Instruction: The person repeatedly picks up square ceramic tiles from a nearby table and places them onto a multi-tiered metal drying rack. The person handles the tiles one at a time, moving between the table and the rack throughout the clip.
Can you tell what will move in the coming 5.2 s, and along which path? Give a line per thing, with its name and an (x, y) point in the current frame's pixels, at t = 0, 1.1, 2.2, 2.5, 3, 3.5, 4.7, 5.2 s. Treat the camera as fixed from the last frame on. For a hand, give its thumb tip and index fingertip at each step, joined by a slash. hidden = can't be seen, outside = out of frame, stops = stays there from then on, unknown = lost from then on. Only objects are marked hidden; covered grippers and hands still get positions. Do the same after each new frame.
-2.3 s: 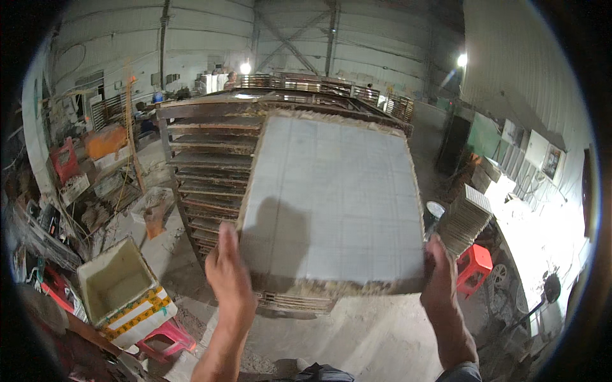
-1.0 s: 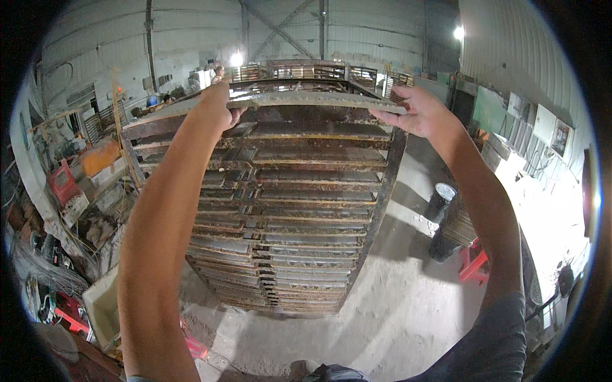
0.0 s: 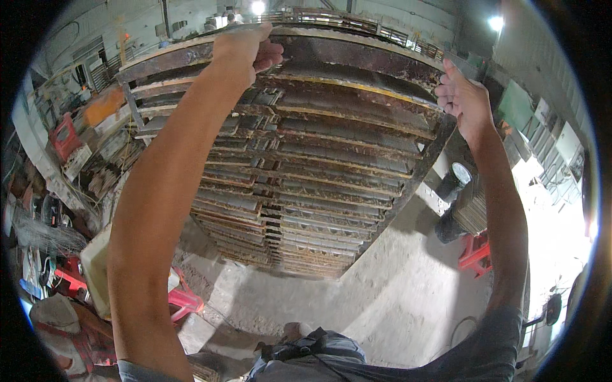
multi-tiered metal drying rack: (282, 158) (260, 173) (281, 185) (283, 179) (272, 175) (255, 189) (246, 183) (225, 172)
left hand: (268, 27)/(266, 35) (133, 134)/(142, 136) (122, 195)/(126, 198) (118, 210)/(121, 210) (127, 209)/(132, 210) (128, 225)/(135, 221) (149, 321)/(147, 319) (193, 350)/(187, 344)
right hand: (446, 63)/(442, 80) (451, 145)/(442, 137) (421, 118)/(411, 125) (422, 119)/(411, 127) (413, 120)/(407, 119) (384, 122)/(389, 115) (305, 68)/(299, 71) (256, 70)/(254, 73)

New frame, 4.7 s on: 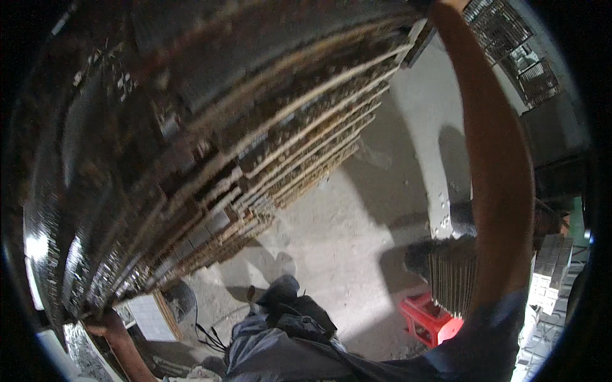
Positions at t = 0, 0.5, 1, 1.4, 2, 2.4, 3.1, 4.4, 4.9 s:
multi-tiered metal drying rack: (196, 162) (184, 145) (150, 175) (132, 162) (113, 179) (127, 232) (142, 208) (125, 161) (302, 78)
left hand: (80, 304)/(80, 293) (115, 351)/(112, 337) outside/(153, 376) (164, 378)/(160, 367) (174, 371)/(171, 362) outside outside outside outside

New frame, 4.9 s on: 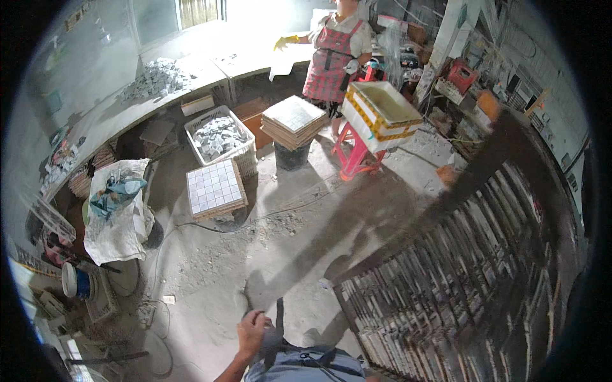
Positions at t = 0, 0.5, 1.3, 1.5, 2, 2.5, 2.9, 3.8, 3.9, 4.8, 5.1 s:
square white mosaic tile board: (294, 114) (294, 114) (294, 114) (294, 114) (295, 136) (295, 137) (290, 138) stops
left hand: (265, 314)/(267, 310) (237, 219)/(241, 221) (257, 134)/(256, 137) (259, 127)/(255, 126) (264, 122)/(262, 125) (263, 123)/(260, 125) (267, 140)/(265, 142) (293, 157)/(294, 159) (295, 157)/(296, 159) (301, 162)/(302, 164) (302, 161)/(303, 163)
right hand: (363, 350)/(363, 352) (323, 326)/(323, 328) (308, 156)/(306, 163) (302, 155)/(299, 161) (302, 149)/(299, 155) (300, 153)/(297, 157) (300, 149)/(296, 158) (300, 149)/(298, 151) stops

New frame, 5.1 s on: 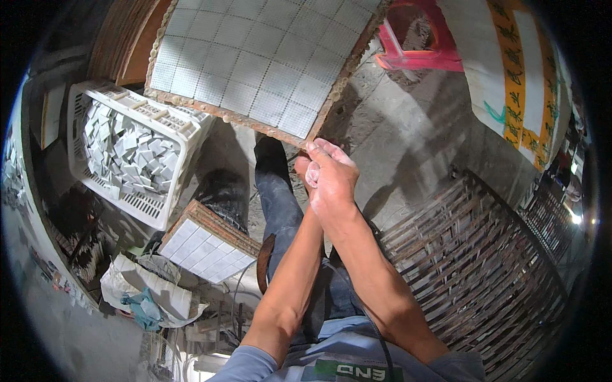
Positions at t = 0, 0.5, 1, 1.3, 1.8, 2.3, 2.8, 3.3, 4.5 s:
square white mosaic tile board: (263, 57) (275, 50) (297, 29) (291, 28) (272, 32) (348, 180) (396, 193) (401, 165) (420, 163)
left hand: (324, 149)/(327, 146) (318, 142)/(326, 147) (184, 112)/(166, 104) (189, 78)/(177, 79) (148, 30)/(154, 37) (303, 173)/(289, 167) (454, 180)/(431, 174) (463, 154)/(446, 142) (462, 147)/(460, 144)
right hand: (313, 146)/(316, 145) (351, 135)/(354, 132) (389, 96)/(382, 100) (392, 75)/(378, 82) (397, 83)/(359, 105) (395, 264)/(373, 265) (387, 255)/(376, 253) (388, 218)/(379, 208) (411, 199)/(409, 190)

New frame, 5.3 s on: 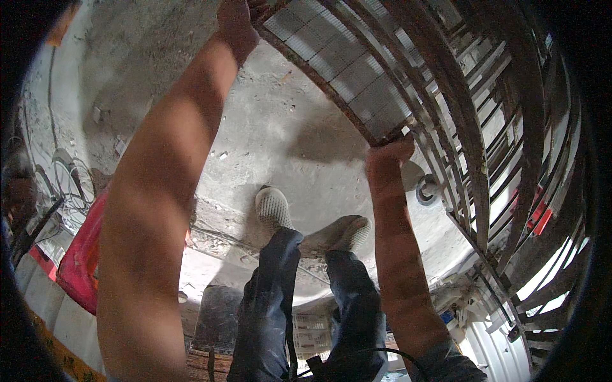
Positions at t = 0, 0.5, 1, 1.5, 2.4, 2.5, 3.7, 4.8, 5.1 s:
square white mosaic tile board: (349, 62) (344, 65) (381, 71) (381, 71) hidden hidden hidden hidden hidden
left hand: outside (252, 28)/(269, 29) outside/(302, 1) outside (316, 355)/(312, 342) (316, 361)/(312, 349) outside/(277, 379) (278, 377)/(276, 365) (275, 377)/(272, 367)
right hand: (412, 131)/(395, 118) (385, 148)/(376, 139) (411, 129)/(401, 119) (409, 119)/(397, 110) (369, 306)/(361, 293) (377, 304)/(371, 287) (277, 370)/(273, 357) outside outside/(181, 378)

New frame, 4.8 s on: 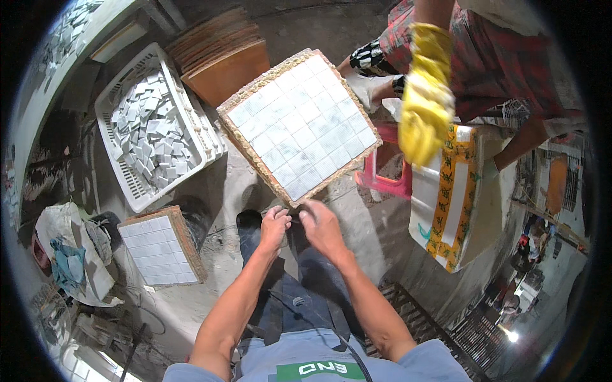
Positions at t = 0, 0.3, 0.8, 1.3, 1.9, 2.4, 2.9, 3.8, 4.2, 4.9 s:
square white mosaic tile board: (300, 126) (300, 126) (301, 128) (305, 129) (304, 147) (322, 240) (310, 283) (312, 280) (314, 283) (322, 295)
left hand: (287, 215)/(281, 206) (291, 213)/(285, 202) (295, 213)/(283, 203) (287, 206)/(285, 203) (252, 197)/(262, 189) (240, 233)/(251, 239) (316, 276)/(305, 265) (352, 268)/(344, 259) (350, 273)/(344, 263) (353, 285)/(351, 280)
right hand: (308, 213)/(309, 203) (370, 147)/(382, 136) (384, 139)/(385, 133) (385, 117)/(387, 136) (388, 145)/(376, 162) (354, 296)/(343, 297) (289, 328)/(278, 321) (277, 300)/(277, 291) (279, 299)/(279, 291) (288, 310)/(289, 304)

